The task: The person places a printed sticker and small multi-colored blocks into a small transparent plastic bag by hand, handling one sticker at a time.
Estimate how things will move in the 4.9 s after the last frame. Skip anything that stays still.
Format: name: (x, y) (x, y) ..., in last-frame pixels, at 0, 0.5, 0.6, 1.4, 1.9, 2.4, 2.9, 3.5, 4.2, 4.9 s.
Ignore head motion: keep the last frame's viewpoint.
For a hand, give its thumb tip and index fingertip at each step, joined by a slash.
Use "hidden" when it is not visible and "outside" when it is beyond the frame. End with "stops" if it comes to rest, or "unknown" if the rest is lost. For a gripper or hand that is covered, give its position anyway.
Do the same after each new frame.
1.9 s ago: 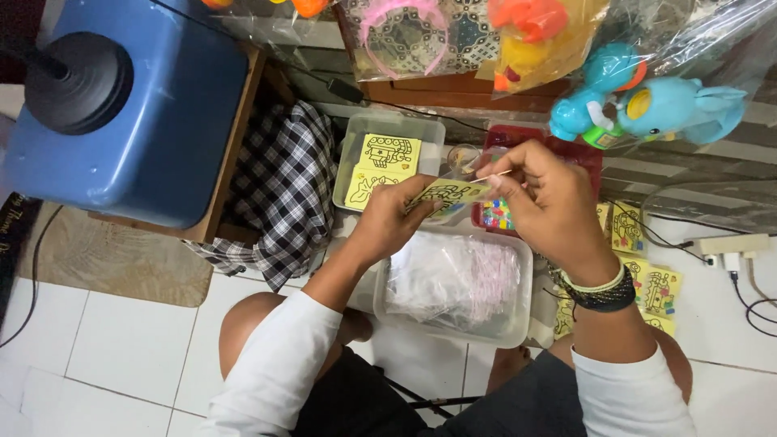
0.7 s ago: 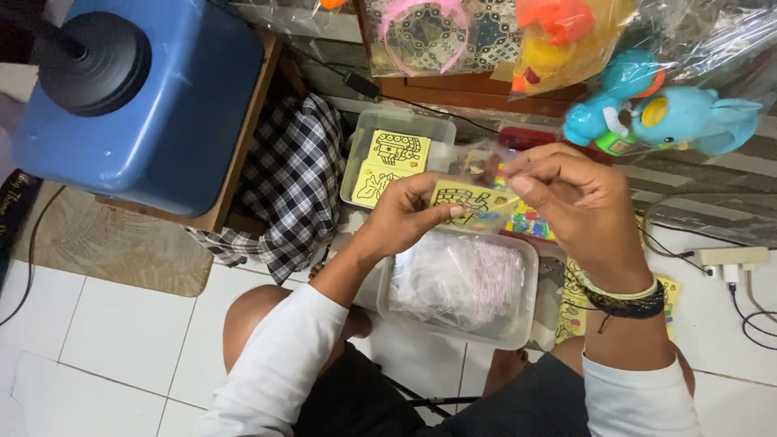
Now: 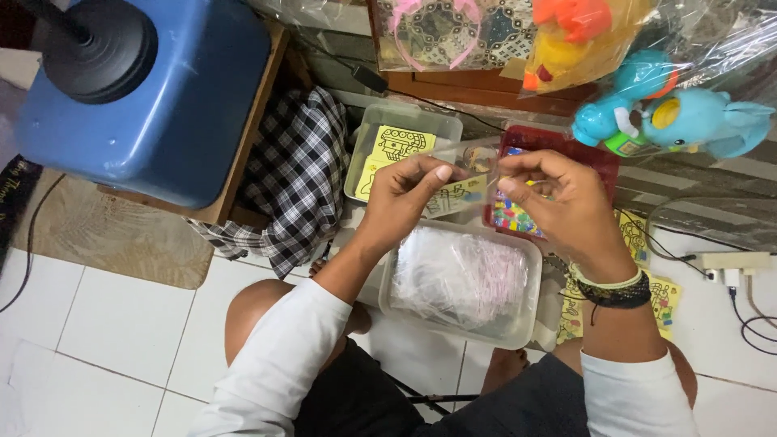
clear bag with yellow tank sticker and colored blocks: (456, 194) (443, 204) (447, 200) (462, 201) (469, 202) (455, 193) (457, 194) (465, 192) (612, 188) (736, 338)
left hand: (451, 170)/(461, 173) (435, 160)/(447, 165) (444, 166)/(454, 171) (438, 171)/(438, 143) (464, 189)/(475, 167) (451, 180)/(457, 154) (447, 181)/(448, 166) (445, 187)/(443, 180) (471, 227)/(473, 200) (426, 304)/(442, 269)
right hand: (499, 188)/(502, 164) (477, 218)/(477, 164) (474, 205)/(488, 152) (504, 173)/(498, 186) (517, 163)/(510, 165) (488, 181)/(495, 155) (495, 177)/(499, 175) (514, 161)/(516, 160) (629, 165)/(645, 154) (736, 342)/(746, 340)

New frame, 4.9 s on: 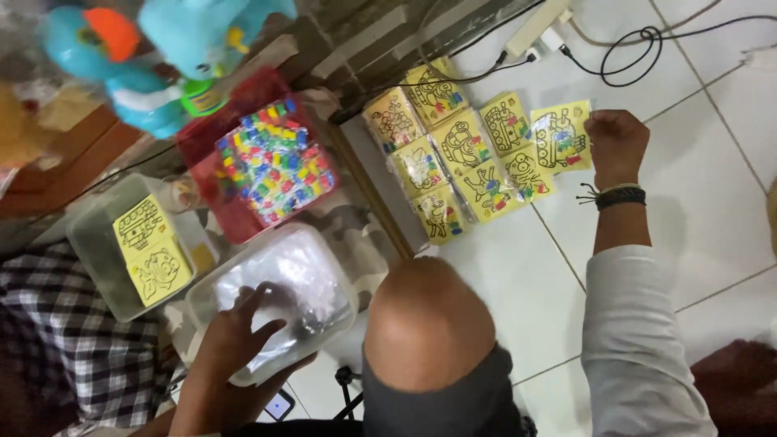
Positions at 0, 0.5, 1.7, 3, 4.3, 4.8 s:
clear bag with yellow tank sticker and colored blocks: (562, 136) (514, 130) hidden (530, 121) stops
empty small transparent plastic bag: hidden hidden hidden (175, 293) outside outside
left hand: (278, 331)/(273, 288) (283, 342)/(266, 293) (292, 300)/(284, 297) (195, 307)/(204, 296) outside outside
right hand: (589, 125)/(593, 119) (539, 116)/(537, 112) (308, 201)/(287, 181) (165, 281)/(148, 255) (179, 257)/(167, 234) (172, 246)/(170, 242)

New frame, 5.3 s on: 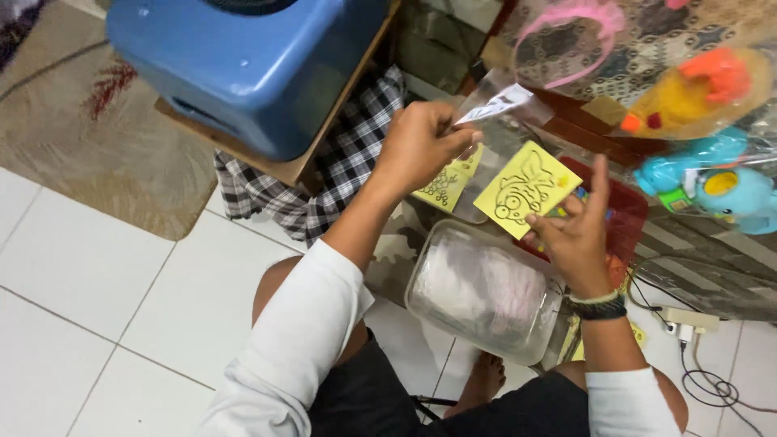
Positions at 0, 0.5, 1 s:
empty small transparent plastic bag: (495, 107) (554, 206) (552, 240)
yellow fish sticker: (527, 191) (674, 209) (635, 209)
left hand: (477, 140)/(464, 147) (539, 212)/(529, 216) (553, 231)/(557, 220)
right hand: (531, 218)/(601, 160) (660, 237)/(737, 223) (642, 230)/(690, 210)

